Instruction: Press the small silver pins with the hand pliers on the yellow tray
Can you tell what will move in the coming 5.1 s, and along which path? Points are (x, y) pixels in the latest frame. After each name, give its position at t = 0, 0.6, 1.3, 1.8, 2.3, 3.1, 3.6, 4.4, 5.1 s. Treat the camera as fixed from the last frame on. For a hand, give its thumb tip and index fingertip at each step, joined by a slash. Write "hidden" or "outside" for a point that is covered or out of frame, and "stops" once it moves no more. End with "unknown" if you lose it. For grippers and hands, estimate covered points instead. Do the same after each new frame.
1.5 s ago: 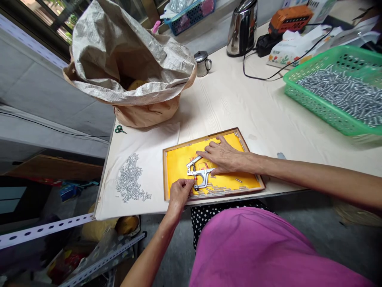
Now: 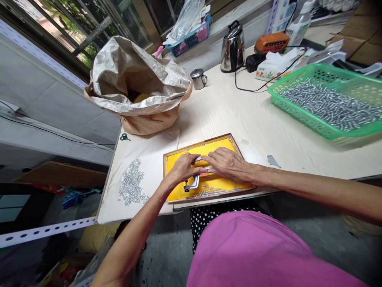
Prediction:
small silver pin: hidden hidden hidden hidden hidden (150, 160) (163, 168) (187, 181) (188, 184)
left hand: (204, 168)/(202, 159) (202, 142)/(204, 144) (139, 163)/(141, 163) (139, 162)/(141, 162) (137, 163)/(140, 164) (151, 160)/(152, 160) (173, 179)/(177, 181) (189, 179)/(187, 182) (192, 179)/(188, 184)
right hand: (207, 169)/(204, 159) (216, 165)/(222, 167) unknown

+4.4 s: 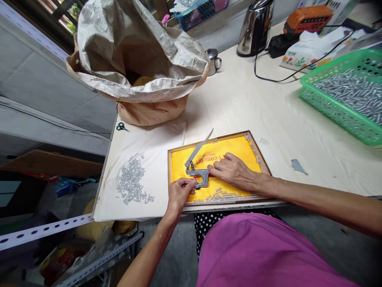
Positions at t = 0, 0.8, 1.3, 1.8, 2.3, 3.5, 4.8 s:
grey metal hand pliers: (201, 173) (203, 173) (203, 172) (207, 174) (207, 171) (216, 168) (203, 172)
left hand: (198, 180)/(195, 183) (201, 180)/(196, 185) (197, 180)/(195, 187) (207, 174)/(203, 158) (214, 172)/(208, 162) (142, 157)/(143, 158) (194, 178)/(193, 178)
right hand: (215, 170)/(212, 172) (214, 176)/(203, 151) (212, 170)/(204, 151) (210, 168)/(205, 159) (216, 170)/(211, 158) (243, 166)/(233, 167) (221, 166)/(219, 168)

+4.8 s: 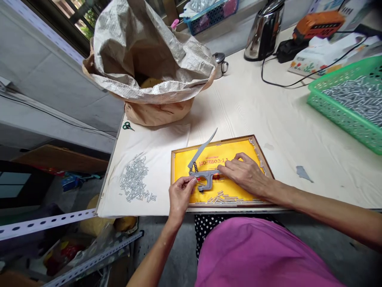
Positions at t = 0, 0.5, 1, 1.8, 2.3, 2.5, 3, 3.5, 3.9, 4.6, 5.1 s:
grey metal hand pliers: (205, 174) (204, 176) (206, 175) (206, 175) (209, 175) (211, 171) (215, 170) (220, 171) (217, 177) (210, 173) (208, 182)
small silver pin: hidden hidden hidden hidden hidden hidden hidden hidden hidden (180, 167) (199, 189)
left hand: (196, 179)/(195, 180) (198, 182)/(198, 184) (200, 183)/(199, 187) (198, 181)/(196, 188) (211, 175)/(207, 158) (210, 172)/(208, 161) (219, 176)/(219, 167) (176, 157)/(177, 155) (144, 159)/(145, 162) (179, 168)/(178, 168) (201, 187)/(198, 189)
right hand: (225, 169)/(222, 171) (222, 170)/(220, 172) (214, 175)/(211, 159) (214, 175)/(206, 153) (214, 168)/(205, 159) (219, 164)/(215, 164) (223, 168)/(226, 155) (242, 145)/(246, 145) (238, 150)/(241, 152) (225, 146)/(231, 145) (217, 152)/(225, 152)

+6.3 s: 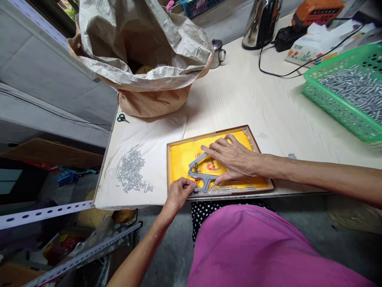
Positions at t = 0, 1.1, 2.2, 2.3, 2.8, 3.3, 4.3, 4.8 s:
grey metal hand pliers: (204, 177) (201, 183) (203, 175) (209, 177) (213, 165) (203, 177) (198, 184) (200, 184)
small silver pin: hidden hidden hidden hidden hidden (147, 185) (190, 190) (192, 190)
left hand: (196, 183)/(195, 188) (198, 189)/(191, 174) (207, 184)/(208, 178) (213, 187)/(212, 181) (145, 181)/(144, 184) (147, 184)/(148, 185) (192, 190)/(190, 190) (194, 188)/(192, 191)
right hand: (212, 181)/(203, 149) (219, 178)/(208, 164) (207, 169)/(206, 157) (210, 159)/(213, 155) (228, 144)/(232, 143) (213, 152)/(218, 148) (203, 156)/(209, 154) (206, 155)/(210, 154)

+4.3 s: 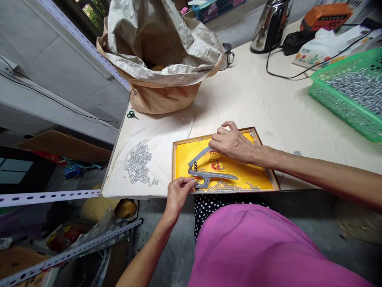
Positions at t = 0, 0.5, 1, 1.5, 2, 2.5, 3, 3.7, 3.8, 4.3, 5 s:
grey metal hand pliers: (204, 175) (205, 175) (205, 173) (206, 174) (206, 175) (207, 174) (204, 171) (211, 165) (211, 157) (224, 158) (225, 155)
left hand: (197, 180)/(195, 182) (199, 180)/(197, 183) (201, 179)/(196, 182) (200, 180)/(196, 183) (199, 180)/(196, 183) (207, 179)/(204, 159) (204, 171)/(204, 165) (211, 175)/(212, 165) (196, 169)/(192, 156) (167, 171)/(164, 159) (160, 162)/(160, 149)
right hand: (210, 148)/(215, 148) (213, 147)/(216, 148) (212, 147)/(216, 147) (210, 169)/(209, 150) (217, 177)/(208, 151) (218, 170)/(203, 158) (215, 168)/(206, 166) (224, 142)/(226, 142) (233, 138)/(233, 140) (249, 141)/(245, 145) (249, 141)/(246, 145)

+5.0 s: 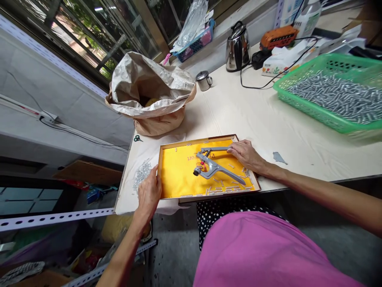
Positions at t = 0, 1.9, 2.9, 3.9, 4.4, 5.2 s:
grey metal hand pliers: (212, 165) (207, 178) (205, 175) (205, 179) (204, 180) (205, 182)
yellow tray with brown rim: (206, 168) (216, 172) stops
small silver pin: hidden hidden (166, 167) (198, 188) (197, 190) (198, 191)
left hand: (156, 179)/(156, 168) (163, 183)/(164, 176) (166, 169)/(168, 170) (201, 185)/(197, 188) (200, 188)/(197, 190) (199, 188)/(198, 191)
right hand: (228, 150)/(230, 154) (216, 156)/(217, 157) (207, 154)/(213, 155) (208, 160)/(208, 157) (210, 183)/(202, 158) (216, 183)/(204, 162)

